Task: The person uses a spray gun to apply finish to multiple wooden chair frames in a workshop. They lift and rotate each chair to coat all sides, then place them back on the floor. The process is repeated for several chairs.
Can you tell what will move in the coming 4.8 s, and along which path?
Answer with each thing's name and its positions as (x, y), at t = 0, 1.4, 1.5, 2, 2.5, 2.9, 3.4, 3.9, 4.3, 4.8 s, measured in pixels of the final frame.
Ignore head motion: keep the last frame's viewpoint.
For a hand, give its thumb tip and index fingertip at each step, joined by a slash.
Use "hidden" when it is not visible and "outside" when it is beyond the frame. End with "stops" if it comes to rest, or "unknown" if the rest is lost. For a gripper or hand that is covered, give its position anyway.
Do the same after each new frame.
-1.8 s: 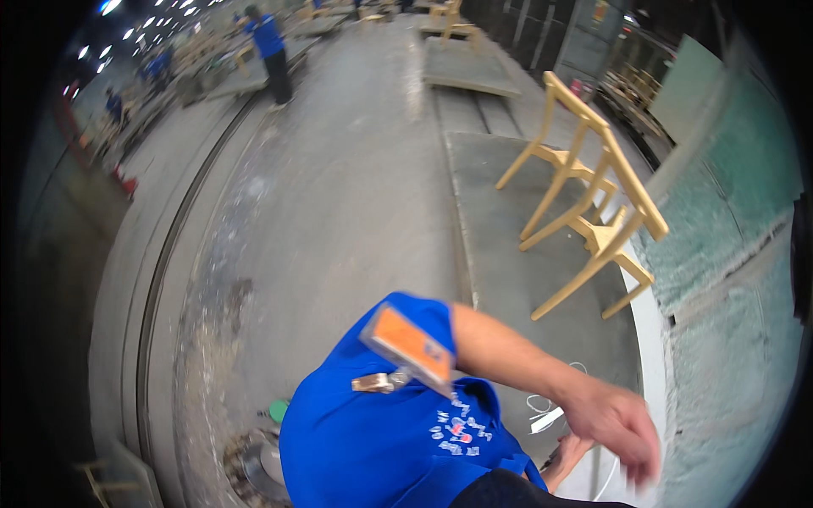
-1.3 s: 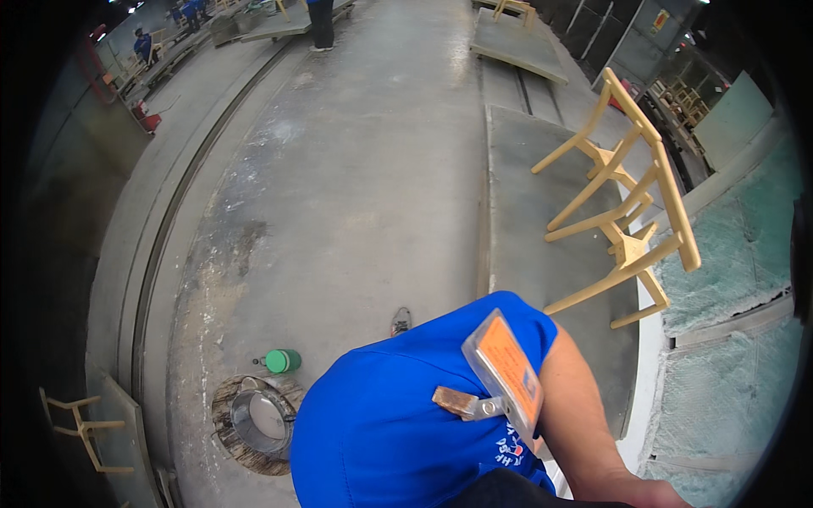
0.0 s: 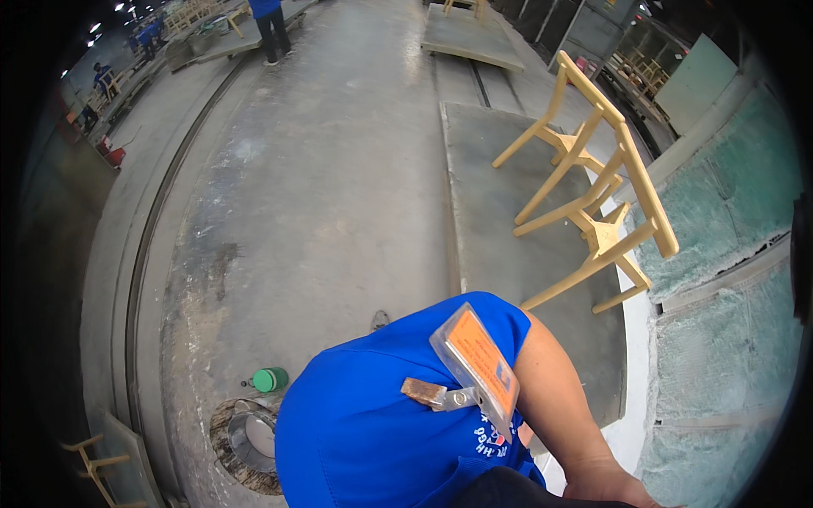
wooden chair frame: (606, 237) (581, 284) (573, 305) (575, 321) (629, 301) (648, 292) (665, 289) stops
metal spray gun: hidden (517, 363) (522, 362) (518, 360) (535, 339) (551, 320) (575, 309) (618, 325) (632, 293) (616, 269)
white spray hose: hidden (512, 416) (525, 413) (525, 404) (523, 404) (505, 384) (521, 338) (557, 320) (576, 316) (564, 319)
left hand: outside (581, 300)/(570, 306) (571, 313)/(562, 318) (511, 278)/(517, 270) (576, 262)/(572, 258) (583, 254)/(588, 245) (623, 245)/(623, 239) (646, 244)/(643, 243) stops
right hand: (531, 399)/(550, 389) (513, 352)/(523, 371) (518, 353)/(530, 372) (516, 350)/(524, 371) (538, 328)/(542, 347) (552, 309)/(560, 326) (574, 302)/(581, 317) (621, 318)/(624, 331) (628, 286)/(641, 297) (613, 266)/(627, 270)

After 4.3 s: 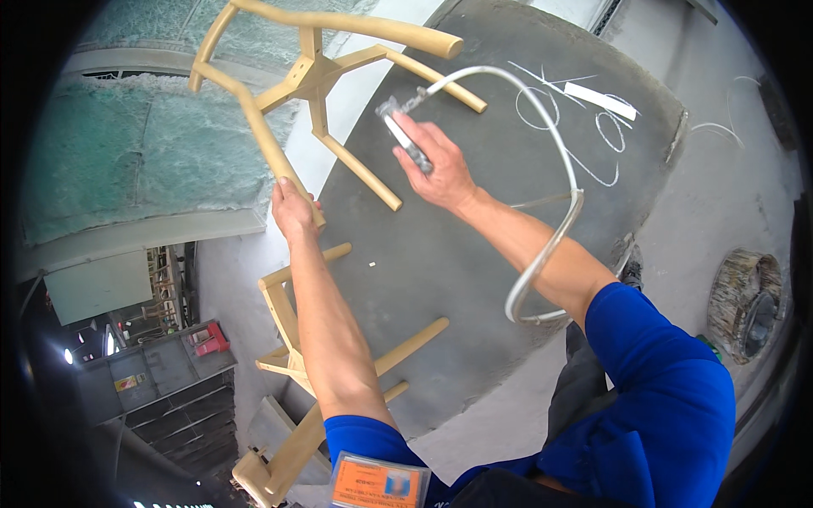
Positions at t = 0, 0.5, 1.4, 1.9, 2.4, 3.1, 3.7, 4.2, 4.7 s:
wooden chair frame: (309, 76) (311, 76) (310, 74) (313, 73) (309, 70) (296, 81) (295, 81) (306, 79) (388, 136)
metal spray gun: (404, 135) (383, 192) (473, 134) (592, 186) outside (209, 13) (165, 212) (684, 110) (766, 145)
white spray hose: (569, 216) (554, 210) (518, 257) (559, 265) (598, 89) (520, 57) (383, 177) (764, 374) hidden
left hand: (282, 179)/(290, 177) (291, 182)/(292, 181) (306, 196)/(302, 196) (309, 195)/(306, 196) (333, 210)/(319, 207) (350, 209)/(333, 208) (372, 208)/(352, 205) (392, 230)/(382, 233) (474, 300)/(459, 300)
right hand: (396, 152)/(395, 112) (382, 200)/(363, 172) (469, 134)/(481, 112) (584, 180)/(601, 168) outside (204, 35)/(183, 3) (171, 223)/(138, 209) (691, 118)/(665, 28) (775, 156)/(745, 111)

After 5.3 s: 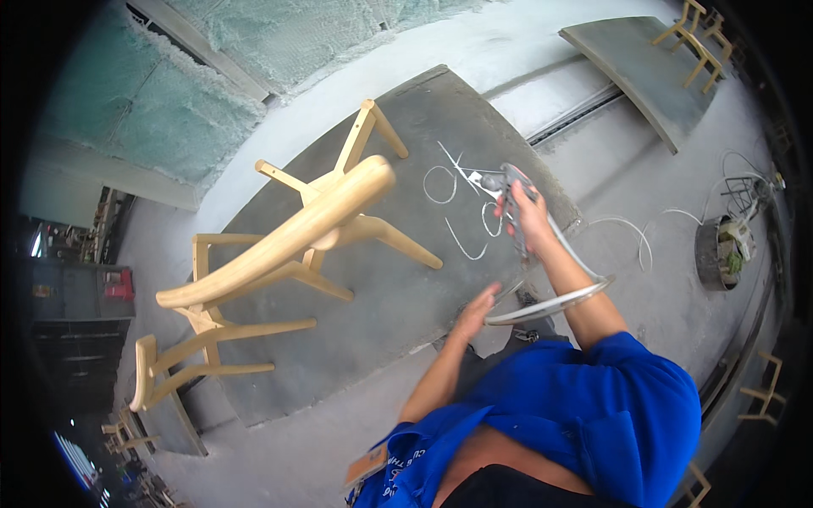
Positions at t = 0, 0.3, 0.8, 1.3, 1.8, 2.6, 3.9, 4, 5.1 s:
metal spray gun: (511, 193) (518, 152) (534, 126) (520, 154) (545, 212) (510, 374) (379, 377) (375, 377) (352, 391)
white spray hose: (565, 300) (561, 250) (593, 255) (579, 250) (557, 309) (448, 445) (339, 424) (338, 423) (401, 458)
left hand: (490, 299)/(494, 289) (505, 328)/(518, 336) (520, 345)/(515, 346) (528, 348)/(528, 349) (483, 364)/(482, 364) (382, 424)/(382, 421) (301, 449)/(305, 450) (300, 449)/(304, 450) (317, 435)/(319, 432)
right hand: (513, 181)/(505, 176) (519, 135)/(509, 142) (537, 112)/(521, 120) (513, 137)/(509, 153) (556, 193)/(535, 195) (532, 386)/(526, 358) (380, 372)/(378, 366) (371, 372)/(373, 366) (357, 401)/(344, 381)

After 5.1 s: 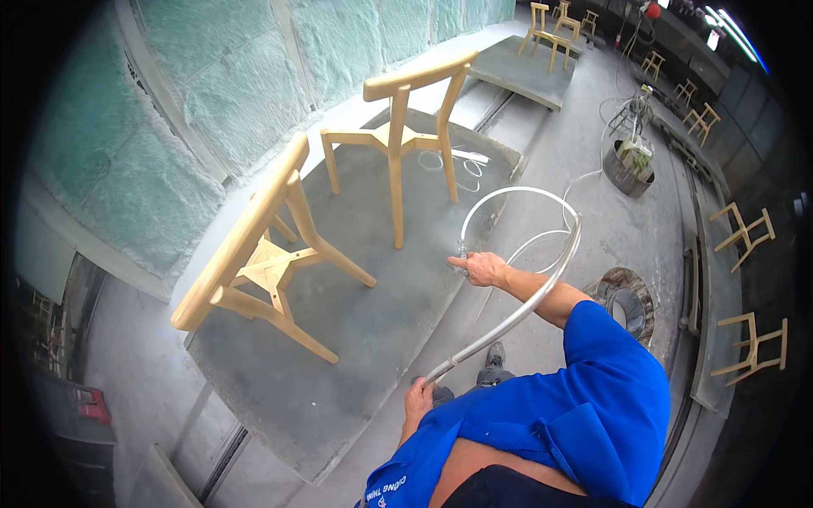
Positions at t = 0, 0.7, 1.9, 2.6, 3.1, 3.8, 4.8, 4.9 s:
wooden chair frame: (395, 137) (395, 137) (395, 137) (395, 137) (395, 137) (394, 147) (387, 152) (383, 141)
metal spray gun: (460, 262) (539, 115) (615, 110) (600, 173) (620, 216) (587, 180) (578, 181) (564, 159)
white spray hose: (533, 302) (611, 326) (655, 335) (687, 268) (678, 285) (663, 195) (647, 212) (638, 191)
left hand: (431, 383)/(430, 381) (446, 351)/(444, 344) (251, 315)/(230, 314) (214, 333)/(202, 340) (371, 295)/(376, 300) (336, 155)/(327, 147) (387, 197)/(376, 215) (394, 179)/(383, 195)
right hand: (468, 271)/(449, 256) (531, 123)/(528, 90) (605, 118)/(600, 83) (596, 182)/(590, 153) (617, 218)/(619, 207) (582, 184)/(585, 175) (577, 182)/(572, 173) (563, 159)/(556, 150)

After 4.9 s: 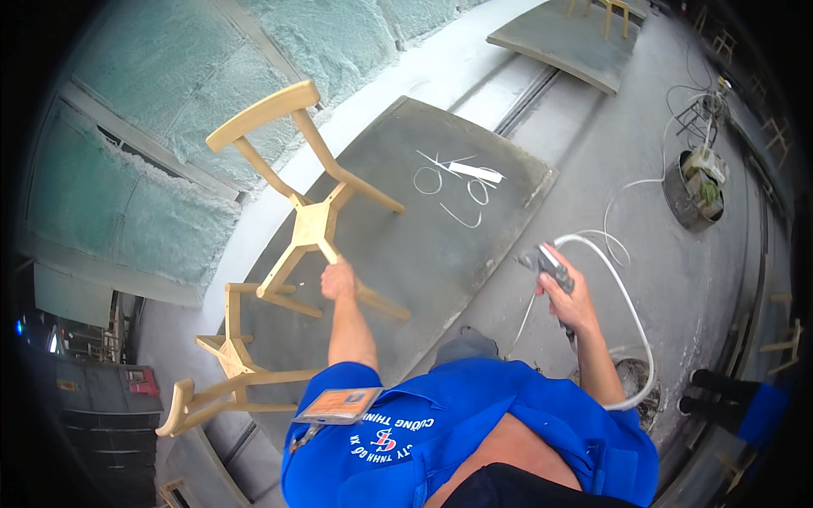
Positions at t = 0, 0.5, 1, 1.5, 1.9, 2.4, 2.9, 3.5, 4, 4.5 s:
wooden chair frame: (314, 225) (326, 193) (333, 186) (340, 175) stops
metal spray gun: (549, 268) (450, 153) (466, 132) (463, 103) (454, 119) (470, 124) (472, 80) (471, 87) (503, 129) (552, 227)
white spray hose: (648, 356) (544, 268) (548, 226) (561, 211) (543, 236) (546, 242) (558, 198) (559, 178) (565, 215) (537, 332)
left hand: (342, 257)/(335, 272) (420, 249)/(391, 238) (426, 241)/(394, 235) (478, 249)/(470, 242) (487, 317)/(490, 320) (481, 336)/(480, 334) (483, 297)/(478, 291) (484, 288)/(479, 279) (478, 303)/(473, 290) (450, 338)/(449, 324)
right hand: (543, 273)/(544, 244) (444, 148)/(440, 150) (466, 127)/(458, 134) (464, 97)/(451, 102) (450, 113)/(445, 120) (467, 117)/(460, 123) (467, 73)/(460, 83) (461, 81)/(462, 92) (496, 127)/(495, 135) (559, 223)/(544, 218)

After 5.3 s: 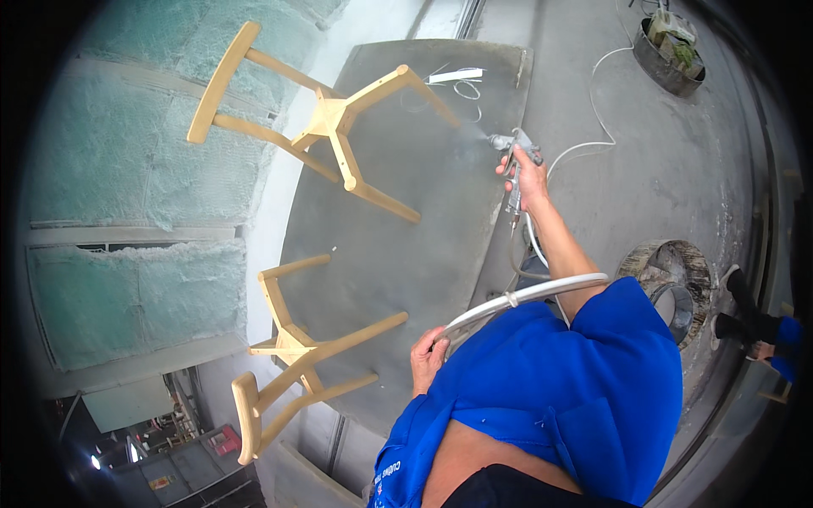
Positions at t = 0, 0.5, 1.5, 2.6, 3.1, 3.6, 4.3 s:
metal spray gun: (517, 152) (507, 136) (492, 157) (337, 276) (313, 229) (334, 216) (284, 133)
white spray hose: (523, 296) (535, 293) (541, 268) (517, 402) (491, 274) (454, 211) (509, 176)
left hand: (447, 340)/(446, 329) (452, 333)/(451, 323) (477, 348)/(474, 340) (424, 390)/(419, 381) (433, 372)/(427, 363) (461, 352)/(456, 344) (441, 326)/(433, 316)
right hand: (519, 146)/(511, 144) (506, 128)/(496, 131) (482, 155)/(482, 160) (365, 291)/(322, 275) (336, 236)/(306, 231) (346, 213)/(326, 218) (312, 134)/(268, 144)

